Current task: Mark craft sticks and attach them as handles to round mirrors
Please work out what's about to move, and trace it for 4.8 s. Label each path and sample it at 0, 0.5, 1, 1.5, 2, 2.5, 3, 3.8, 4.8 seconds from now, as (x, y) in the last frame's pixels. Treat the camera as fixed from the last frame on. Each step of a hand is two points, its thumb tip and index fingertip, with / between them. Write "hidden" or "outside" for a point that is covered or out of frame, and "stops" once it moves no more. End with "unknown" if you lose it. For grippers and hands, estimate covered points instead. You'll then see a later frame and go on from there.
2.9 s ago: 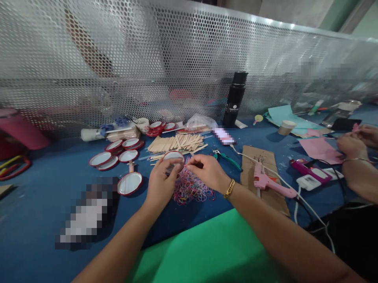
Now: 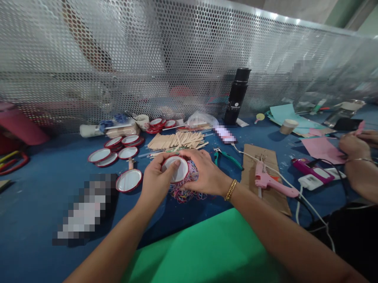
round mirror with red rim: (176, 169) (177, 170) (178, 170) (175, 170) (173, 169) (174, 169) (171, 165) (174, 161) hidden
left hand: (181, 161)/(176, 157) (182, 162)/(174, 158) (183, 162)/(175, 158) (181, 159)/(173, 157) (175, 157)/(170, 158) (183, 161)/(177, 157) (174, 160)/(168, 151) (182, 166)/(184, 163) (180, 166)/(179, 172)
right hand: (179, 188)/(176, 155) (180, 186)/(177, 158) (180, 185)/(179, 160) (181, 180)/(179, 161) (187, 160)/(189, 159) (187, 161)/(187, 160) (194, 167)/(193, 168) (190, 162)/(192, 164) (194, 169)/(193, 170)

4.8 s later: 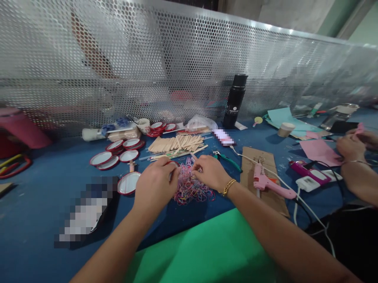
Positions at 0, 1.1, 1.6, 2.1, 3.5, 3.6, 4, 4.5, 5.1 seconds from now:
round mirror with red rim: hidden (172, 164) (172, 167) (179, 169) (174, 168) (170, 166) (171, 167) (171, 167) (180, 174)
left hand: (180, 168)/(179, 175) (179, 166)/(180, 171) (177, 164)/(169, 154) (182, 165)/(177, 160) (176, 159)/(172, 160) (172, 157)/(167, 157) (169, 159)/(164, 156) (168, 161)/(175, 159) (185, 170)/(186, 173)
right hand: (194, 171)/(193, 172) (194, 172)/(188, 173) (182, 192)/(180, 155) (179, 195)/(178, 157) (186, 165)/(190, 161) (190, 161)/(194, 159) (197, 166)/(196, 166) (197, 164)/(198, 167) (186, 169)/(188, 170)

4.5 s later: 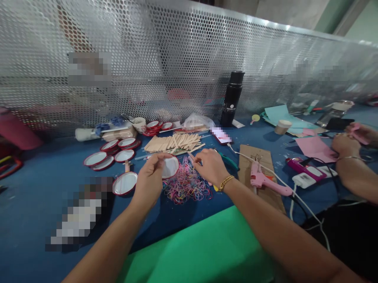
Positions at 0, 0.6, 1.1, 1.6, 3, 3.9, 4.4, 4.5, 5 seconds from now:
round mirror with red rim: (168, 167) (177, 174) hidden hidden (183, 172) (185, 173) stops
small orange rubber band: hidden (182, 167) (179, 168) (180, 169) (180, 174) (183, 173) stops
left hand: (165, 161)/(172, 159) (182, 169)/(182, 172) (174, 164)/(171, 167) unknown
right hand: (194, 162)/(195, 165) (183, 168)/(184, 169) (185, 174)/(186, 175) (176, 191)/(177, 148) (176, 201)/(175, 158) (177, 199)/(176, 157) (177, 204)/(174, 154) stops

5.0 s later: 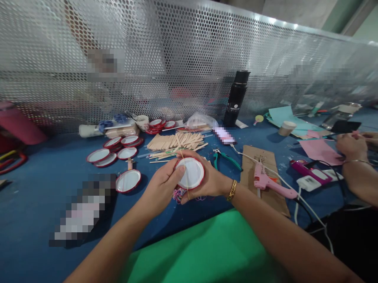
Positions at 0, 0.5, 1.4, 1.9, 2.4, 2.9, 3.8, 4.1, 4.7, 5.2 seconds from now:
round mirror with red rim: (190, 173) (182, 166) (167, 159) (172, 159) (169, 159) (177, 160) (177, 159) (173, 159) (175, 158) (189, 168)
small orange rubber band: (187, 173) (181, 167) hidden hidden hidden hidden hidden hidden hidden hidden
left hand: (187, 166)/(193, 166) (180, 159)/(180, 166) (168, 153)/(165, 153) (171, 159)/(169, 149) (175, 159)/(177, 158) (184, 169)/(187, 162) (184, 166)/(186, 165) (179, 165)/(180, 170) (179, 166)/(175, 150) (187, 165)/(179, 169)
right hand: (181, 206)/(178, 154) (183, 171)/(185, 163) (195, 166)/(185, 163) (190, 166)/(188, 167) (189, 158)/(190, 161) (184, 164)/(184, 164) (184, 162)/(184, 165) (185, 165)/(187, 168) (185, 178)/(191, 139) (181, 194)/(183, 152)

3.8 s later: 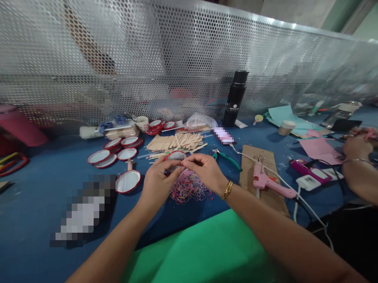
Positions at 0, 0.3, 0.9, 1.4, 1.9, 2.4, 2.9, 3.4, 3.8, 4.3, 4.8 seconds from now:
round mirror with red rim: (176, 160) (172, 159) (174, 159) (188, 169) (193, 171) (194, 172) (193, 171) (193, 170) (190, 169) (183, 165) (183, 165)
small pink rubber band: (182, 164) (182, 165) (188, 160) (187, 168) (192, 171) hidden hidden hidden hidden hidden hidden
left hand: (183, 166)/(185, 166) (178, 165)/(179, 170) (178, 167)/(174, 150) (186, 166)/(178, 169) (187, 169)/(183, 171) (190, 170)/(184, 175) (187, 170)/(182, 174) (188, 169)/(182, 173) (184, 167)/(178, 174) (177, 164)/(173, 174) (181, 161)/(177, 162)
right hand: (183, 163)/(183, 166) (184, 165)/(186, 169) (184, 178)/(189, 139) (180, 195)/(182, 153) (183, 203)/(183, 158) (182, 208)/(179, 159) (183, 207)/(180, 160) (183, 206)/(178, 159) (183, 186)/(182, 161) (189, 155)/(187, 158) (189, 155)/(189, 161)

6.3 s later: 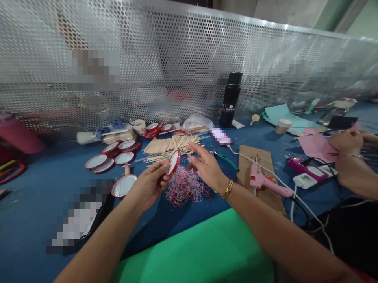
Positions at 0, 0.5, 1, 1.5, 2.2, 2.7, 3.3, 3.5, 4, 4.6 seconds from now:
round mirror with red rim: (174, 163) (170, 161) (179, 167) (180, 170) (180, 170) (178, 168) (177, 170) (178, 170) (147, 158) (155, 175)
left hand: (172, 166)/(170, 165) (169, 163)/(170, 163) (171, 161)/(172, 160) (174, 163)/(170, 162) (174, 164)/(169, 164) (173, 161)/(170, 159) (174, 163)/(176, 161) (181, 168)/(177, 165) (151, 153)/(147, 149) (155, 169)/(160, 165)
right hand: (189, 158)/(184, 145) (185, 154)/(190, 170) (186, 158)/(185, 163) (186, 159)/(189, 167) (185, 159)/(189, 167) (185, 159)/(189, 167) (183, 164)/(179, 157) (183, 164)/(181, 161) (185, 160)/(183, 156) (192, 158)/(185, 156)

